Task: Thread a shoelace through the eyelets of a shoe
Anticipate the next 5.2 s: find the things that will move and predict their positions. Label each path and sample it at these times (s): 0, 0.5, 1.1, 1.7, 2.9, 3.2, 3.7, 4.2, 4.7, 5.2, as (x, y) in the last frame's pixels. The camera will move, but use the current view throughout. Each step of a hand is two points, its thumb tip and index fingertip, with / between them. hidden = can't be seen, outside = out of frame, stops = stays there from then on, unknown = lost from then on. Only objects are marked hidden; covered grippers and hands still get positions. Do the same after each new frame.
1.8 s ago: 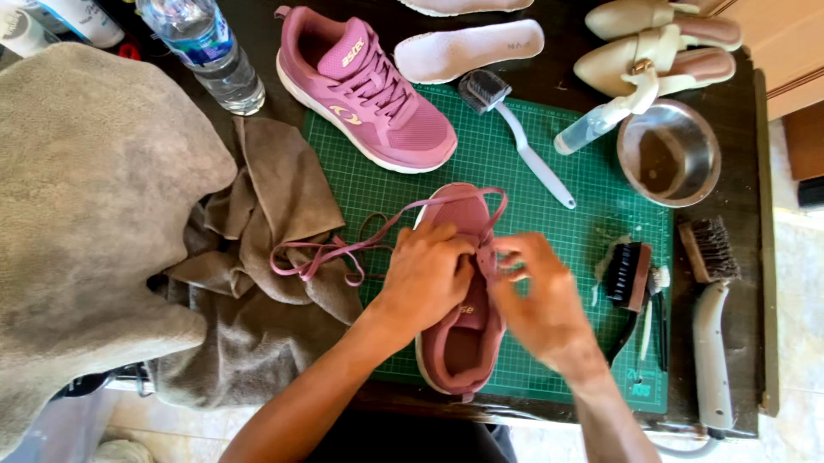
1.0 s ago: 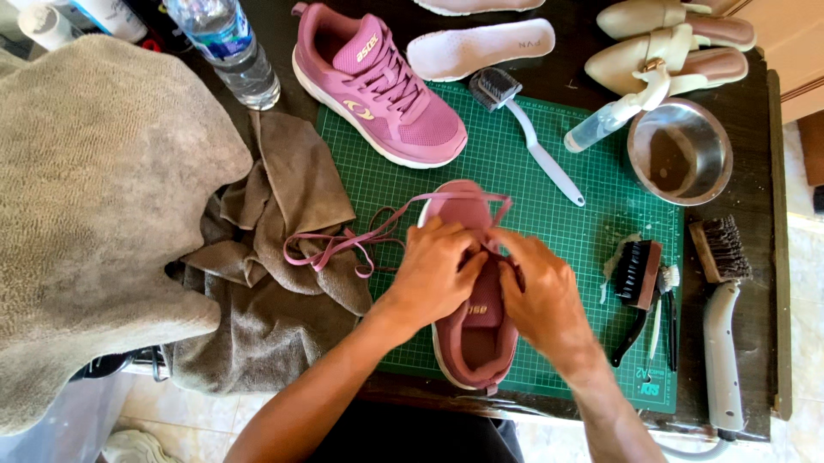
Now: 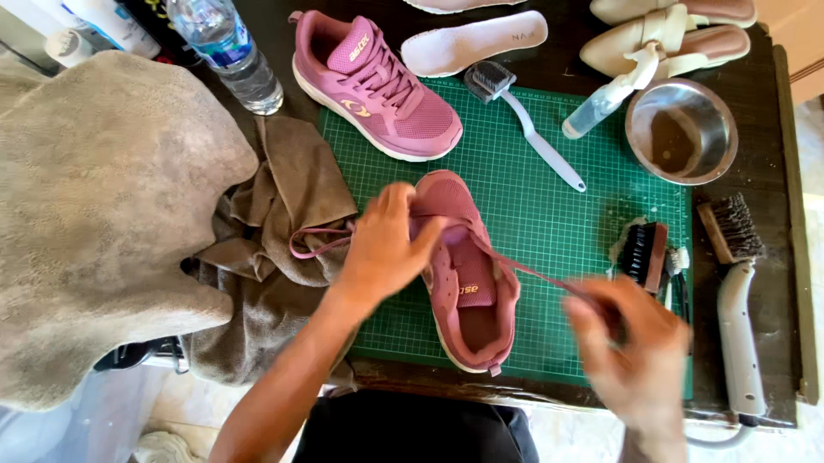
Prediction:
pink shoelace: (502, 260) (443, 209) (453, 211) (454, 210) (403, 235) (435, 222) (416, 193) (472, 153) (474, 153) (483, 158)
left hand: (446, 216)/(420, 201) (396, 228)/(391, 235) (395, 231)/(395, 231) (428, 224)/(428, 222) (393, 253)/(401, 243) (411, 248)/(415, 243) (433, 234)/(419, 235) (433, 215)/(430, 222) (442, 213)/(435, 217) (441, 238)/(435, 238)
right hand: (571, 305)/(573, 289) (502, 210)/(490, 214) (478, 257)/(478, 196) (485, 221)/(478, 225) (422, 201)/(428, 124) (439, 188)/(452, 204) (446, 168)/(457, 136) (458, 241)/(462, 240) (451, 237)/(455, 228) (453, 247)/(459, 234)

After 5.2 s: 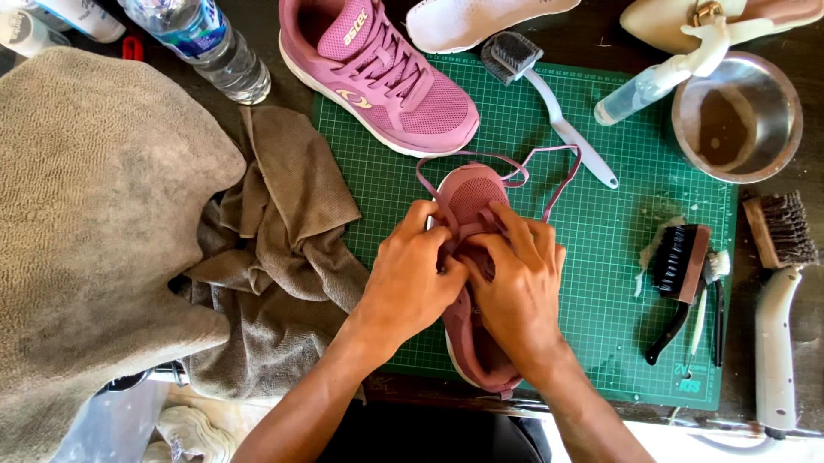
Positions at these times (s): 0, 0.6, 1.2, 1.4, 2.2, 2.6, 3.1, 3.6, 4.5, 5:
pink sneaker: (476, 278) (476, 281) (471, 291) (476, 288) (474, 296) (476, 299) (478, 328) (522, 332) stops
pink shoelace: (502, 165) (512, 169) (514, 173) (513, 181) (466, 188) (412, 192) (348, 272) (427, 228) (416, 230) (536, 230)
left hand: (454, 262)/(447, 258) (455, 263)/(454, 253) (438, 265)/(459, 232) (448, 222)/(442, 207) (401, 216)/(391, 195) (275, 175)/(294, 186) (199, 90)/(196, 138) (533, 338)/(534, 313) (518, 294)/(510, 296) (519, 295)/(512, 291)
right hand: (466, 264)/(473, 250) (463, 259)/(473, 252) (480, 325)/(485, 330) (478, 321)/(482, 324) (494, 307)/(500, 306) (509, 310)/(509, 307) (517, 325)/(520, 328) (541, 321)/(546, 318) (578, 308)/(567, 275) (528, 178)/(547, 160)

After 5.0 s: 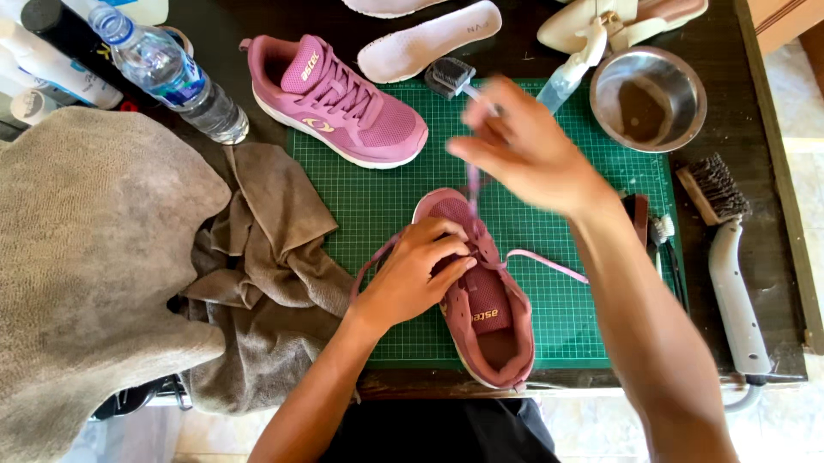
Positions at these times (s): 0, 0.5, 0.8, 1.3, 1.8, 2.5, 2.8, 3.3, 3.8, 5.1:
pink sneaker: (478, 288) (479, 318) (468, 289) (454, 277) (470, 303) stops
pink shoelace: (472, 199) (313, 293) (332, 284) (360, 285) (541, 260) (461, 261) (464, 258) (467, 270) (515, 267) (558, 273)
left hand: (472, 262)/(467, 260) (445, 267)/(442, 260) (465, 273)/(467, 270) (548, 357)/(566, 343) (488, 241)/(494, 254) (460, 233)/(472, 206) (463, 229)/(479, 208) (467, 242)/(489, 241) (502, 300)/(532, 241) (517, 312)/(518, 332)
right hand: (454, 155)/(464, 137) (375, 245)/(334, 203) (494, 279)/(500, 265) (500, 291)/(491, 262) (660, 289)/(643, 296) (484, 255)/(488, 238) (476, 256)/(480, 247) (438, 299)/(458, 234) (506, 283)/(478, 277) (546, 328)/(556, 229)

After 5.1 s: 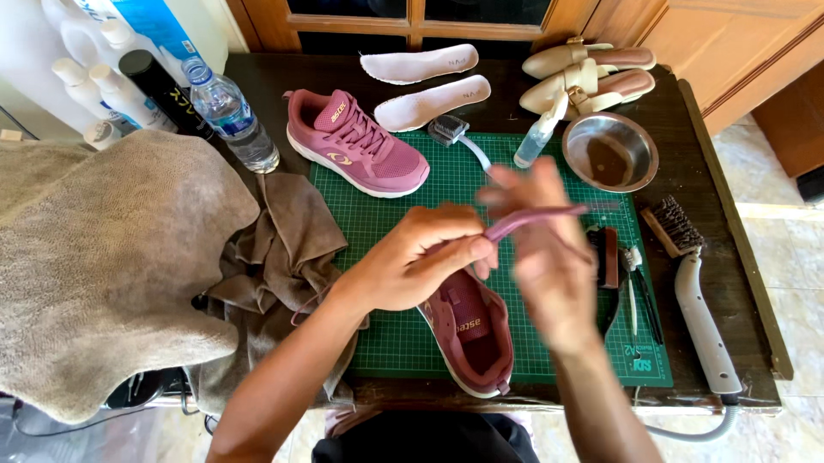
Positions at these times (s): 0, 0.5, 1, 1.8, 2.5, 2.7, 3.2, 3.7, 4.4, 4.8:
pink sneaker: (463, 315) (463, 315) (458, 308) (445, 300) (445, 300) (445, 300) (446, 306) (451, 307) (452, 297) (437, 297)
pink shoelace: (515, 221) (489, 237) (489, 236) (491, 235) (400, 235) (382, 234) (485, 265) (475, 296) (510, 299) (533, 273)
left hand: (488, 251)/(490, 274) (443, 335)/(466, 235) (445, 328)/(459, 257) (448, 245)/(485, 218) (367, 234)/(376, 199) (350, 219)/(351, 195) (432, 314)/(441, 246) (434, 311)/(440, 244) (432, 277)/(444, 247) (475, 286)/(474, 283)
right hand: (507, 260)/(511, 189) (472, 248)/(463, 285) unknown

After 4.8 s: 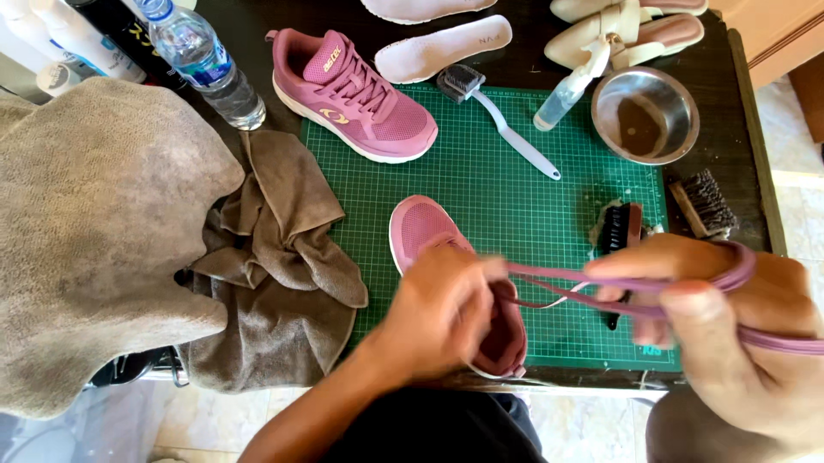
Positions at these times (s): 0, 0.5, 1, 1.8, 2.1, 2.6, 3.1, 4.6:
pink sneaker: (451, 270) (451, 270) (451, 270) (421, 260) (420, 253) (420, 247) (421, 248) (423, 258)
pink shoelace: (566, 283) (545, 301) (511, 278) (454, 250) (429, 247) stops
left hand: (491, 287)/(490, 284) (446, 283)/(427, 285) (391, 334)/(373, 357) (406, 251)/(406, 244) (415, 238)/(415, 239) (405, 235)/(408, 235) stops
right hand: (679, 289)/(602, 264) (681, 360)/(643, 343) (545, 260)/(551, 217) (471, 261)/(475, 251) (440, 250)/(436, 242) (446, 242)/(441, 234) (443, 246)/(442, 235) (430, 259)/(436, 258)

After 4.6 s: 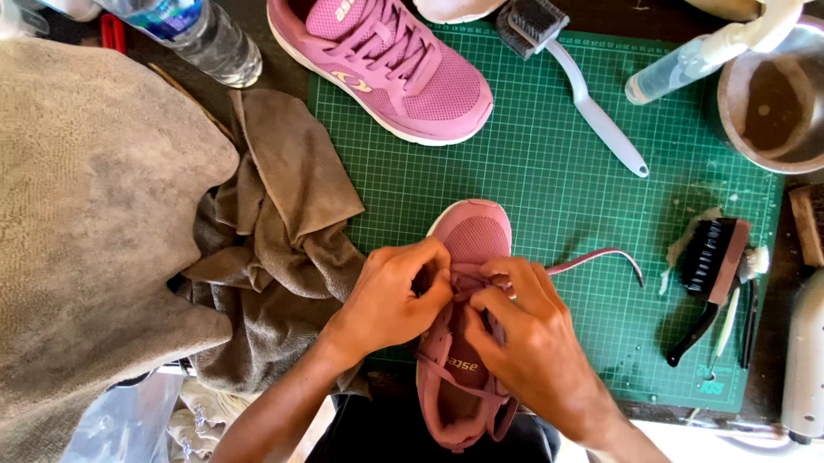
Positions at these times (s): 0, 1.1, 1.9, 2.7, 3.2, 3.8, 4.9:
pink sneaker: (463, 325) (469, 321) (473, 322) (444, 348) (434, 348) (512, 337) (513, 413)
pink shoelace: (466, 286) (473, 293) (489, 301) (503, 357) (428, 368) (400, 308) (470, 327)
left hand: (441, 275)/(440, 278) (450, 301)/(442, 281) (453, 284)/(442, 288) (390, 328)/(427, 284) (421, 416)/(381, 438) (312, 346)/(314, 310) (380, 339)/(382, 348)
right hand: (469, 306)/(477, 307) (480, 316)/(491, 326) (541, 332)/(539, 362) (586, 402)/(587, 393) (470, 346)/(474, 286) (535, 329)/(555, 288) (562, 322)/(555, 316)

